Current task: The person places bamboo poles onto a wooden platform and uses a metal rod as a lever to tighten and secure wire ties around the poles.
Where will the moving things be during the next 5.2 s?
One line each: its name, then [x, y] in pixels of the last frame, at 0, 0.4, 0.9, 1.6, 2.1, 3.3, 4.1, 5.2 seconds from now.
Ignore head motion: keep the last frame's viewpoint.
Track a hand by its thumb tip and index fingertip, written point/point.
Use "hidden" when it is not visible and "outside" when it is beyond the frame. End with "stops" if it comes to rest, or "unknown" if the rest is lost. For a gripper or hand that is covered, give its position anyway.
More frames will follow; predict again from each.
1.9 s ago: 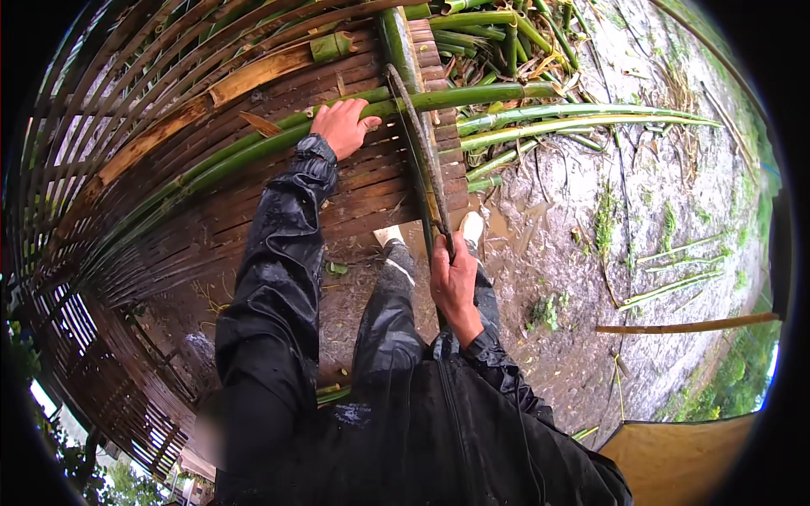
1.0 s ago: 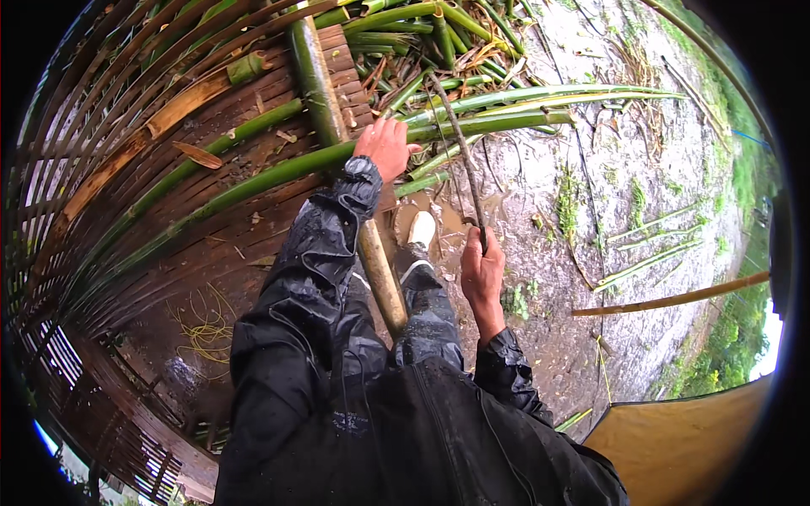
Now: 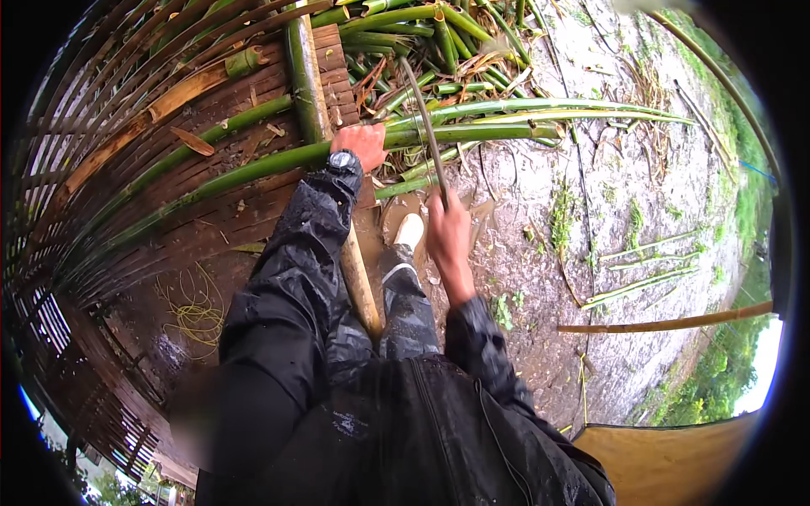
long green bamboo pole: [304, 156] [300, 158] [306, 154] [290, 164] [292, 158] [289, 157] [284, 171] [276, 184]
metal bow saw: [428, 130] [431, 153] [428, 103] [434, 165] [420, 105] [435, 183] [438, 192] [430, 187]
left hand: [386, 147]/[371, 132] [382, 145]/[369, 131] [388, 144]/[374, 131] [382, 144]/[368, 131] [381, 141]/[369, 130] [380, 141]/[368, 127] [383, 155]/[371, 139] [393, 167]/[387, 150]
right hand: [436, 199]/[438, 203] [440, 216]/[439, 219] [434, 167]/[436, 176] [446, 229]/[444, 227] [435, 182]/[435, 185] [438, 233]/[438, 233] [441, 259]/[440, 258] [440, 267]/[436, 275]

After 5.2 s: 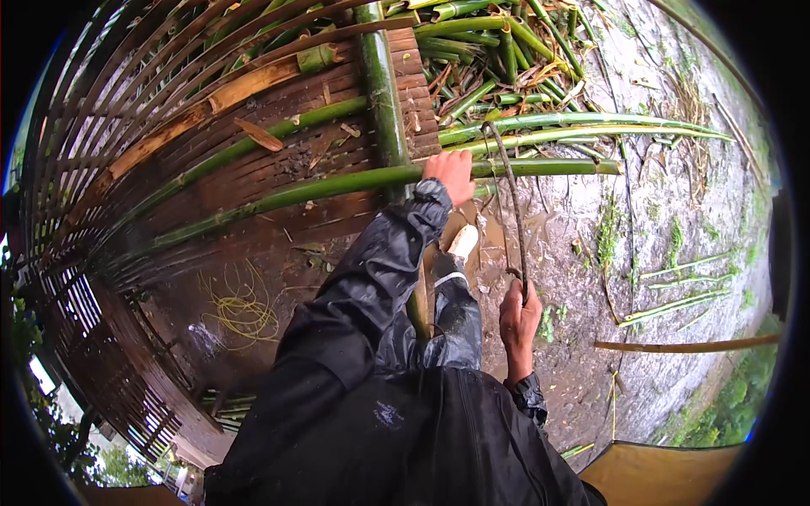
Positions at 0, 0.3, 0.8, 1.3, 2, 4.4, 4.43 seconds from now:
long green bamboo pole: [354, 182] [344, 181] [366, 182] [376, 176] [357, 181] [322, 201] [319, 201]
metal bow saw: [513, 202] [523, 194] [511, 206] [504, 175] [503, 183] [506, 214] [498, 211]
left hand: [475, 178]/[469, 160] [473, 168]/[466, 161] [464, 171]/[453, 160] [465, 175]/[453, 160] [438, 169]/[434, 158] [443, 185]/[435, 144] [440, 185]/[431, 144]
right hand: [516, 281]/[510, 289] [528, 267]/[518, 274] [515, 258]/[513, 260] [504, 238]/[502, 240] [511, 239]/[507, 246] [520, 289]/[532, 297] [515, 284]/[529, 290]

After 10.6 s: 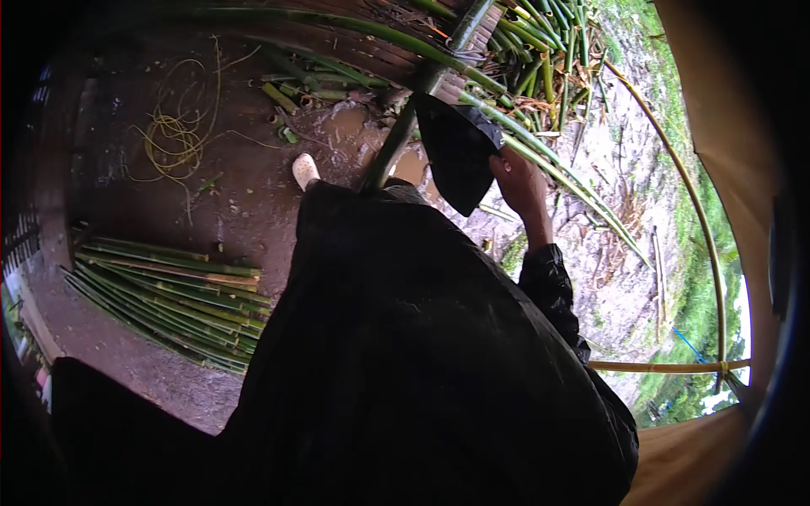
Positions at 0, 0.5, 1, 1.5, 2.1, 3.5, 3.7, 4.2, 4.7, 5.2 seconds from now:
black bucket hat: [456, 149] [492, 38] outside [450, 70] [565, 130] hidden [135, 65] hidden hidden hidden
right hand: [493, 157]/[500, 159] [577, 36]/[581, 28] outside [517, 29]/[522, 32] [587, 62]/[585, 68] unknown

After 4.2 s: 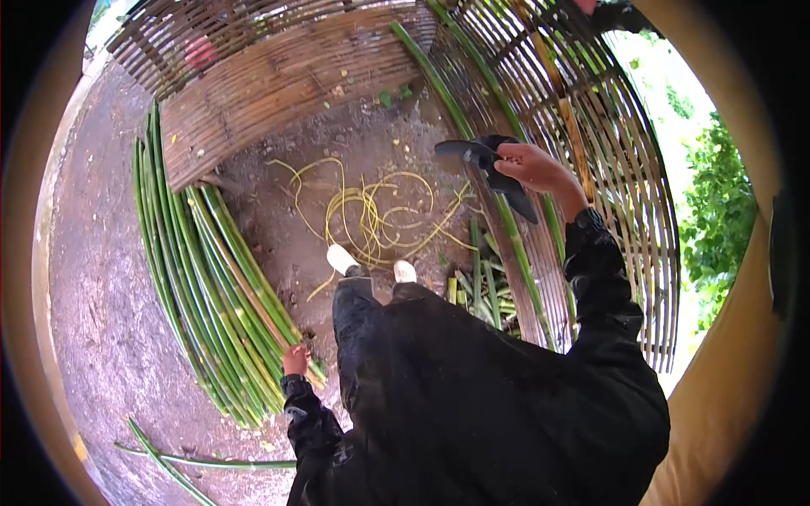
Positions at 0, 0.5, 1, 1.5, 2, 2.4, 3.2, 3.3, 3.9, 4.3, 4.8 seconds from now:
black bucket hat: [491, 167] [377, 86] [319, 52] [253, 44] [230, 56] [204, 49] [240, 46] [258, 30] outside [430, 1] [459, 32]
left hand: [301, 341]/[305, 341] [253, 168]/[251, 158] [284, 138]/[292, 122] [188, 79]/[188, 77] [155, 47]/[151, 40] [170, 35]/[172, 34] [202, 25]/[204, 19] [226, 5]/[228, 1] outside outside [477, 9]/[482, 7]
right hand: [496, 162]/[505, 162] [452, 49]/[460, 47] outside [339, 20]/[327, 10] [315, 65]/[303, 54] [335, 87]/[334, 83] [389, 120]/[394, 125] [399, 145]/[404, 152] [427, 233]/[430, 235] [458, 232]/[461, 232] [446, 228]/[440, 236]

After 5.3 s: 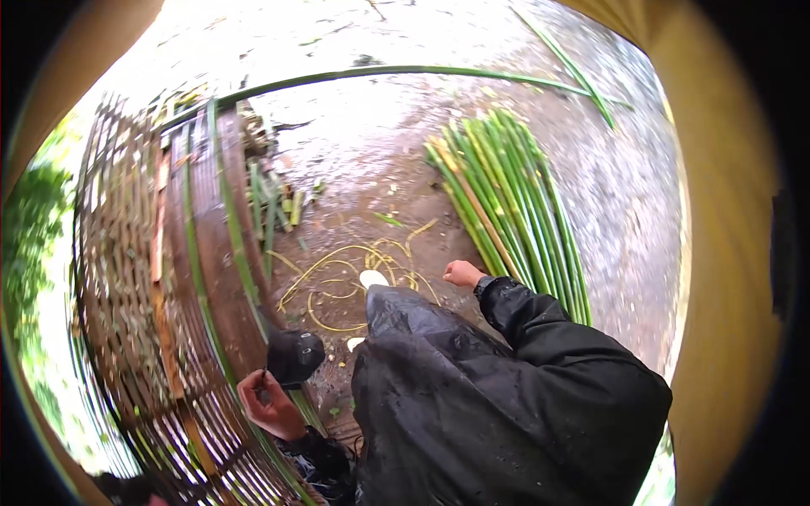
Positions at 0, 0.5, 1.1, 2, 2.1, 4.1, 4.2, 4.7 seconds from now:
black bucket hat: [294, 357] [391, 201] [466, 162] [624, 158] [628, 163] [712, 217] [713, 217] [727, 226]
left hand: [266, 374]/[264, 373] [355, 201]/[354, 197] [447, 130]/[446, 129] [630, 146]/[630, 146] [634, 153]/[634, 152] [714, 211]/[714, 210] [715, 211]/[715, 210] [729, 226]/[729, 225]
right hand: [443, 276]/[445, 273] [507, 296]/[508, 299] [500, 341]/[497, 347] [632, 339]/[629, 341] [640, 345]/[638, 347] [702, 302]/[700, 304] [719, 280]/[717, 282] [705, 297]/[703, 300]

